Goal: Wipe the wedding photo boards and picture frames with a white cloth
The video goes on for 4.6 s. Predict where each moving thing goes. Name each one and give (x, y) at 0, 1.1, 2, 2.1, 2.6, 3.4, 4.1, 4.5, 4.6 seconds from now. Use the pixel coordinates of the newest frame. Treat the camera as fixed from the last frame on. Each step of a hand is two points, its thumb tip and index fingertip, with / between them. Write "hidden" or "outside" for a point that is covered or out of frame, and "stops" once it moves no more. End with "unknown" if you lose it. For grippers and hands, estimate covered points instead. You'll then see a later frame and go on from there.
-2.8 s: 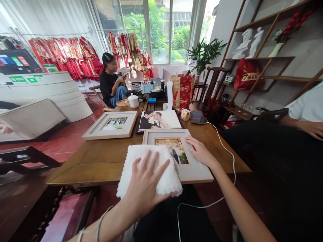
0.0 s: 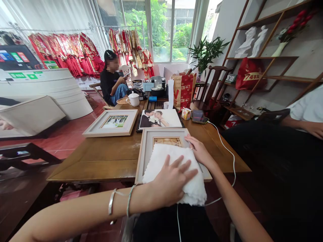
white cloth: (175, 173) (175, 161) (175, 131) (174, 131) (153, 165) (150, 173) (152, 133) (148, 170) (148, 175)
left hand: (182, 190)/(197, 171) (189, 189)/(198, 163) (180, 142)/(190, 136) (180, 144)/(188, 139) (168, 192)/(178, 167) (155, 194)/(168, 177) (160, 141)/(162, 136) (150, 191)/(160, 168) (150, 197)/(162, 169)

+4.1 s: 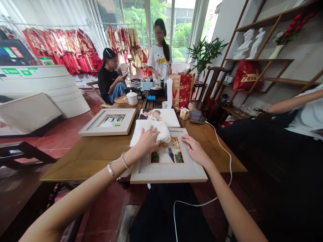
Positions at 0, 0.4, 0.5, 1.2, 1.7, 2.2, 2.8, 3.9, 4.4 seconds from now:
white cloth: (150, 133) (145, 170) (146, 175) (155, 136) (155, 172) (166, 136) (172, 147) (171, 153) (186, 173)
left hand: (158, 141)/(160, 136) (147, 191)/(158, 168) (147, 197)/(159, 169) (163, 147)/(168, 137) (161, 195)/(172, 170) (170, 146)/(178, 137) (177, 156)/(186, 147) (179, 170)/(182, 154) (196, 189)/(205, 176)

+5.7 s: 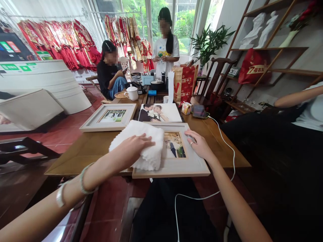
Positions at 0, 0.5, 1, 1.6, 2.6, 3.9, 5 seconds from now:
white cloth: (139, 144) (128, 153) (138, 142) (136, 161) (144, 159) (149, 158) (174, 162)
left hand: (134, 147)/(154, 144) (132, 155)/(142, 137) (150, 154)/(159, 139) (136, 182)/(158, 158) (142, 182)/(153, 155) (159, 175)/(161, 151) (188, 178)/(190, 162)

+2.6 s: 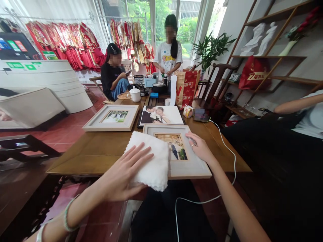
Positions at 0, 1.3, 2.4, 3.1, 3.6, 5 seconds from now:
white cloth: (146, 160) (151, 159) (176, 163) (180, 132) (186, 160) (148, 174)
left hand: (144, 183)/(156, 156) (161, 176)/(163, 153) (191, 181)/(192, 165) (190, 136)/(189, 131) (189, 177)/(204, 167) (141, 201)/(160, 171)
right hand: (191, 141)/(184, 136) (191, 141)/(184, 136) (191, 141)/(184, 136) (191, 142)/(188, 133) (189, 142)/(189, 141) (191, 142)/(186, 140)

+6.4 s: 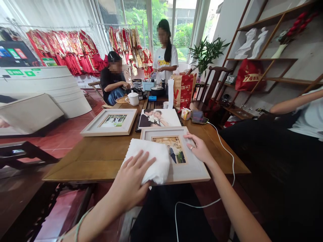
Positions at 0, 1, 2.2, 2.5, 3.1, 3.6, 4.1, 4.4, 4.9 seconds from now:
white cloth: (147, 161) (145, 170) (174, 168) (190, 179) (150, 156) (146, 137) (143, 168) (146, 135) (144, 149)
left hand: (144, 181)/(155, 160) (144, 191)/(156, 167) (168, 183)/(191, 174) (195, 206)/(209, 182) (150, 169)/(164, 155) (150, 147)/(155, 136) (141, 188)/(156, 163) (149, 146)/(156, 134) (144, 164)/(156, 149)

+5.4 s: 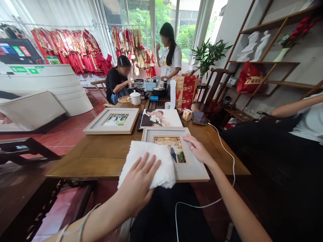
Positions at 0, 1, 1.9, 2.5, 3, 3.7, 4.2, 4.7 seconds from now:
white cloth: (148, 165) (160, 167) (176, 152) (165, 152) (174, 126) (143, 161) (146, 135) (144, 149)
left hand: (148, 185)/(160, 162) (164, 183)/(171, 167) (182, 167)/(186, 151) (169, 159)/(176, 151) (173, 136)/(184, 132) (142, 174)/(155, 166) (146, 142)/(156, 134) (142, 162)/(152, 156)

